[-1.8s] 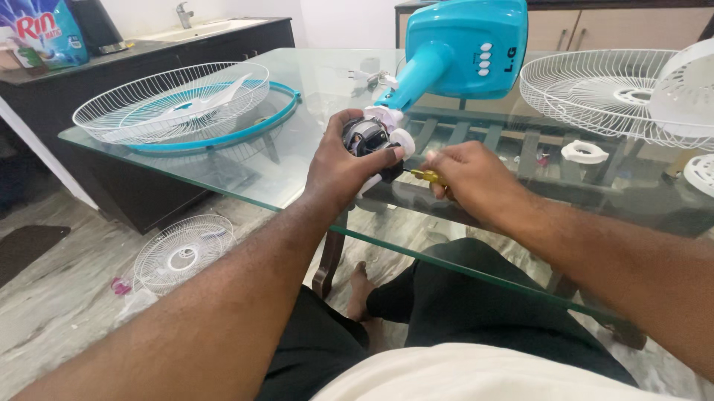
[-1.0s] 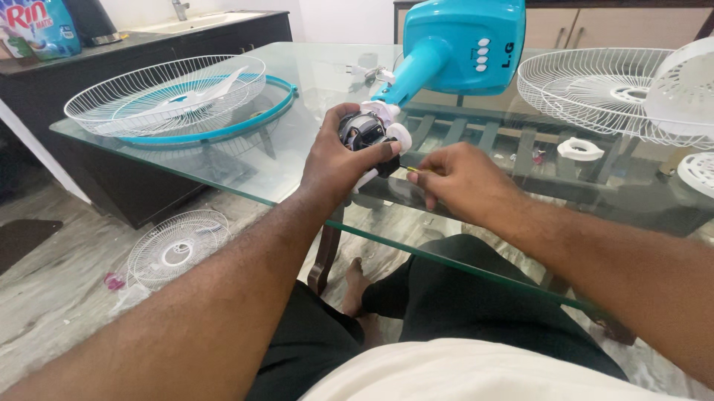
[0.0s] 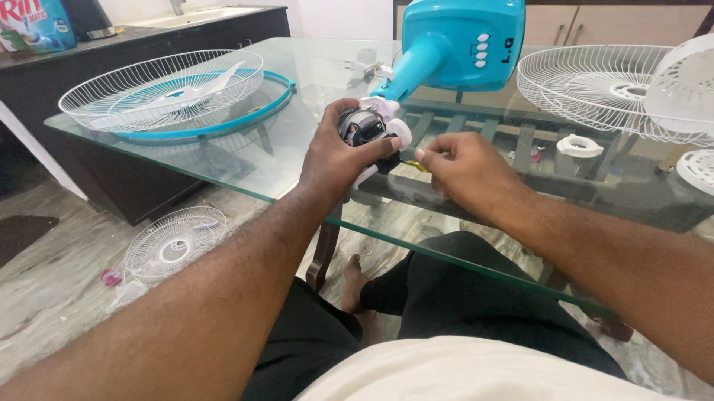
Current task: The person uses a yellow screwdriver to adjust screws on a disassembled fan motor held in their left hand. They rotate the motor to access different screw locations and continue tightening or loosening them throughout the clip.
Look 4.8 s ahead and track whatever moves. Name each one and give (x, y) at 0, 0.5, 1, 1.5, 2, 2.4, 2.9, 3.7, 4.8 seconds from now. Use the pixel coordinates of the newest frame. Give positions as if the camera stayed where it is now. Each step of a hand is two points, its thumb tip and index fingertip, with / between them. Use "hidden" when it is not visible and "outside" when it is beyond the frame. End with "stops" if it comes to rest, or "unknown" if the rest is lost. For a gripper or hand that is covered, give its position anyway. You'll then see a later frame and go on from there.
yellow screwdriver: (417, 165) (421, 157) (429, 159) (434, 151) (431, 156) (424, 161) (425, 157) (422, 161) (432, 156)
right hand: (418, 155)/(426, 174) (422, 143)/(418, 154) (418, 169)/(433, 157) (424, 152)/(429, 149) (422, 159)/(434, 163) (426, 157)/(441, 175) (425, 151)/(429, 154) (422, 150)/(421, 166) (419, 163)/(427, 156)

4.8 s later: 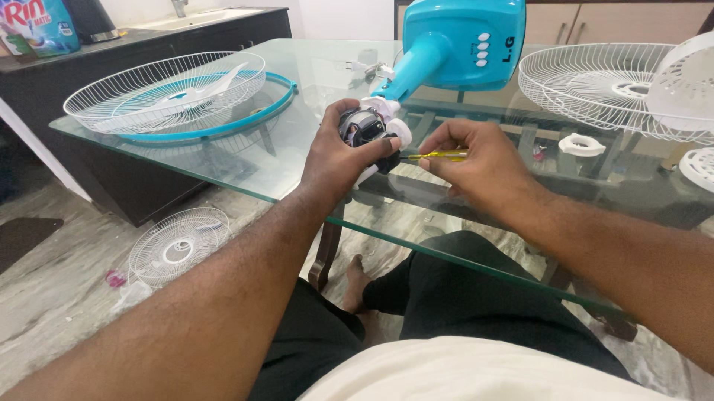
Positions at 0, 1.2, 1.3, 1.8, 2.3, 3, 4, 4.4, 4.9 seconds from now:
yellow screwdriver: (433, 156) (435, 156) (436, 157) (431, 157) (430, 158) (431, 155) (434, 151) (435, 151) (446, 132)
left hand: (395, 145)/(355, 106) (397, 147)/(356, 106) (396, 146)/(356, 107) (394, 147)/(355, 106) (395, 146)/(353, 105) (392, 146)/(352, 106) (379, 128)/(347, 105) stops
right hand: (419, 163)/(428, 156) (418, 162)/(422, 155) (420, 159)/(425, 158) (409, 163)/(424, 159) (419, 164)/(427, 159) (415, 161)/(427, 149) (427, 149)/(433, 146) (429, 160)/(432, 152) (450, 139)/(438, 133)

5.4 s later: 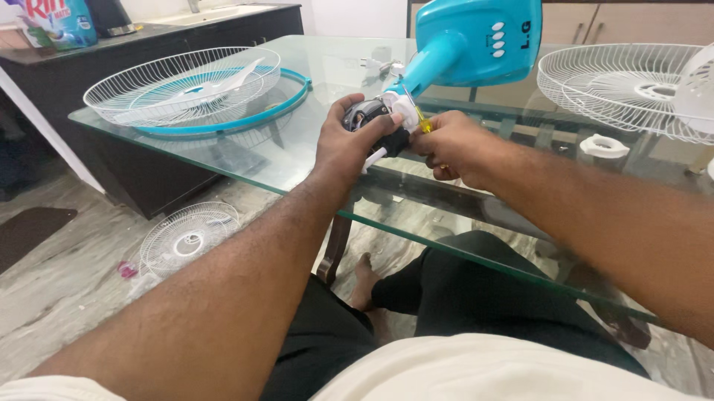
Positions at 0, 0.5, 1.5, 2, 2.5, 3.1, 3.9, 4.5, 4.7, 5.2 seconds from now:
right hand: (405, 141)/(408, 143) (403, 151)/(407, 143) (401, 148)/(403, 129) (402, 147)/(406, 132) (400, 147)/(402, 137) (408, 145)/(408, 152) stops

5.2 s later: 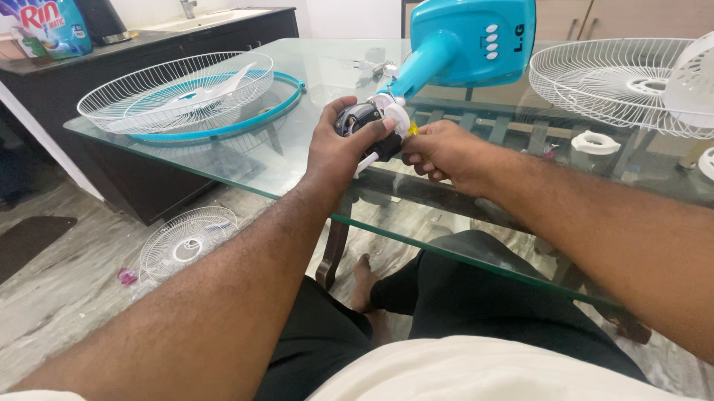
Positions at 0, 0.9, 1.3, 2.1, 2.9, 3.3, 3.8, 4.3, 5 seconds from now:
yellow screwdriver: (412, 128) (412, 128) (412, 128) (438, 164) (438, 164) (438, 144) (444, 140) (442, 137) (438, 140)
right hand: (400, 148)/(404, 153) (403, 147)/(405, 152) (403, 146)/(402, 151) (435, 149)/(428, 177) (434, 150)/(427, 172) (426, 153)/(427, 142) (426, 143)/(439, 149) (418, 142)/(430, 137) (426, 135)/(429, 134)

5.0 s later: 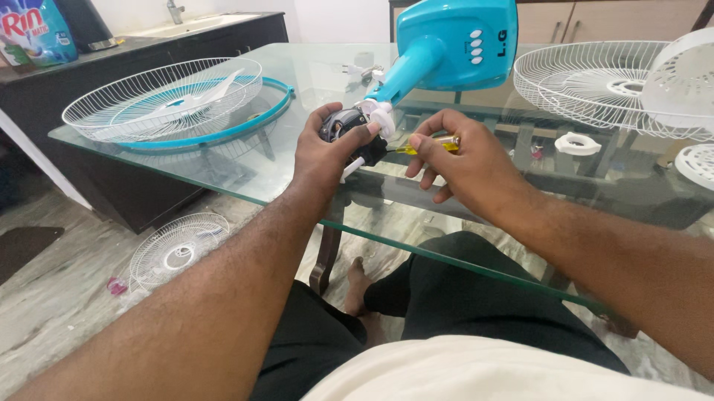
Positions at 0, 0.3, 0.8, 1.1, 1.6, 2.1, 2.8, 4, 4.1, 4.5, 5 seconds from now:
yellow screwdriver: (424, 147) (424, 156) (426, 146) (432, 145) (415, 149) (411, 151) (416, 154) (558, 112) (556, 112) (552, 117) (514, 110)
left hand: (371, 130)/(340, 107) (371, 129)/(341, 106) (371, 129)/(340, 108) (370, 131)/(340, 110) (371, 134)/(338, 111) (371, 133)/(340, 109) (374, 133)/(341, 110) (378, 140)/(344, 111) (378, 140)/(344, 111) (379, 141)/(345, 109) (387, 147)/(348, 109)
right hand: (412, 142)/(415, 141) (406, 166)/(408, 160) (432, 127)/(426, 142) (426, 154)/(422, 145) (391, 146)/(384, 156) (384, 147)/(382, 159) (390, 149)/(390, 155) (539, 140)/(553, 135) (537, 141)/(551, 136) (538, 146)/(549, 137) (497, 132)/(507, 132)

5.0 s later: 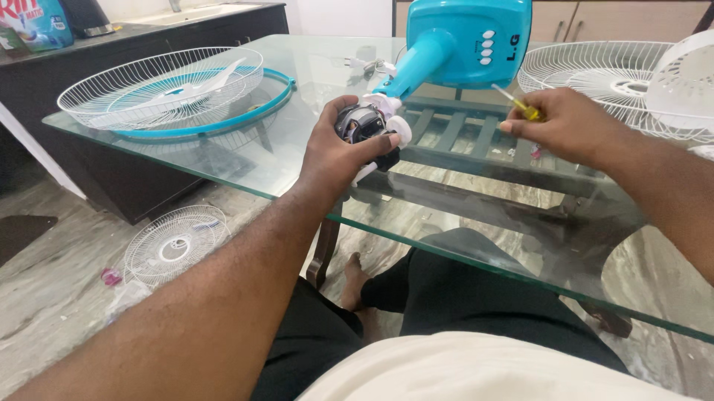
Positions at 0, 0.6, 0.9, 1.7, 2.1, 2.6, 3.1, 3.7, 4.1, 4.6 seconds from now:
yellow screwdriver: (522, 108) (428, 120) (433, 124) (432, 119) (423, 102) (430, 124) (429, 120) (424, 122) (439, 120) (391, 144)
left hand: (395, 141)/(355, 102) (408, 153)/(364, 102) (399, 135)/(370, 102) (374, 118)/(370, 105) (375, 117)/(367, 104) (375, 116)/(366, 104) (373, 116)/(366, 105) (369, 114)/(362, 103) (373, 116)/(358, 104) (405, 170)/(387, 141)
right hand: (504, 130)/(514, 130) (400, 129)/(409, 141) (408, 140)/(413, 141) (407, 129)/(421, 118) (419, 110)/(407, 120) (406, 134)/(416, 136) (413, 138)/(423, 139) (412, 135)/(418, 139) (431, 103)/(422, 107) (381, 153)/(379, 152)

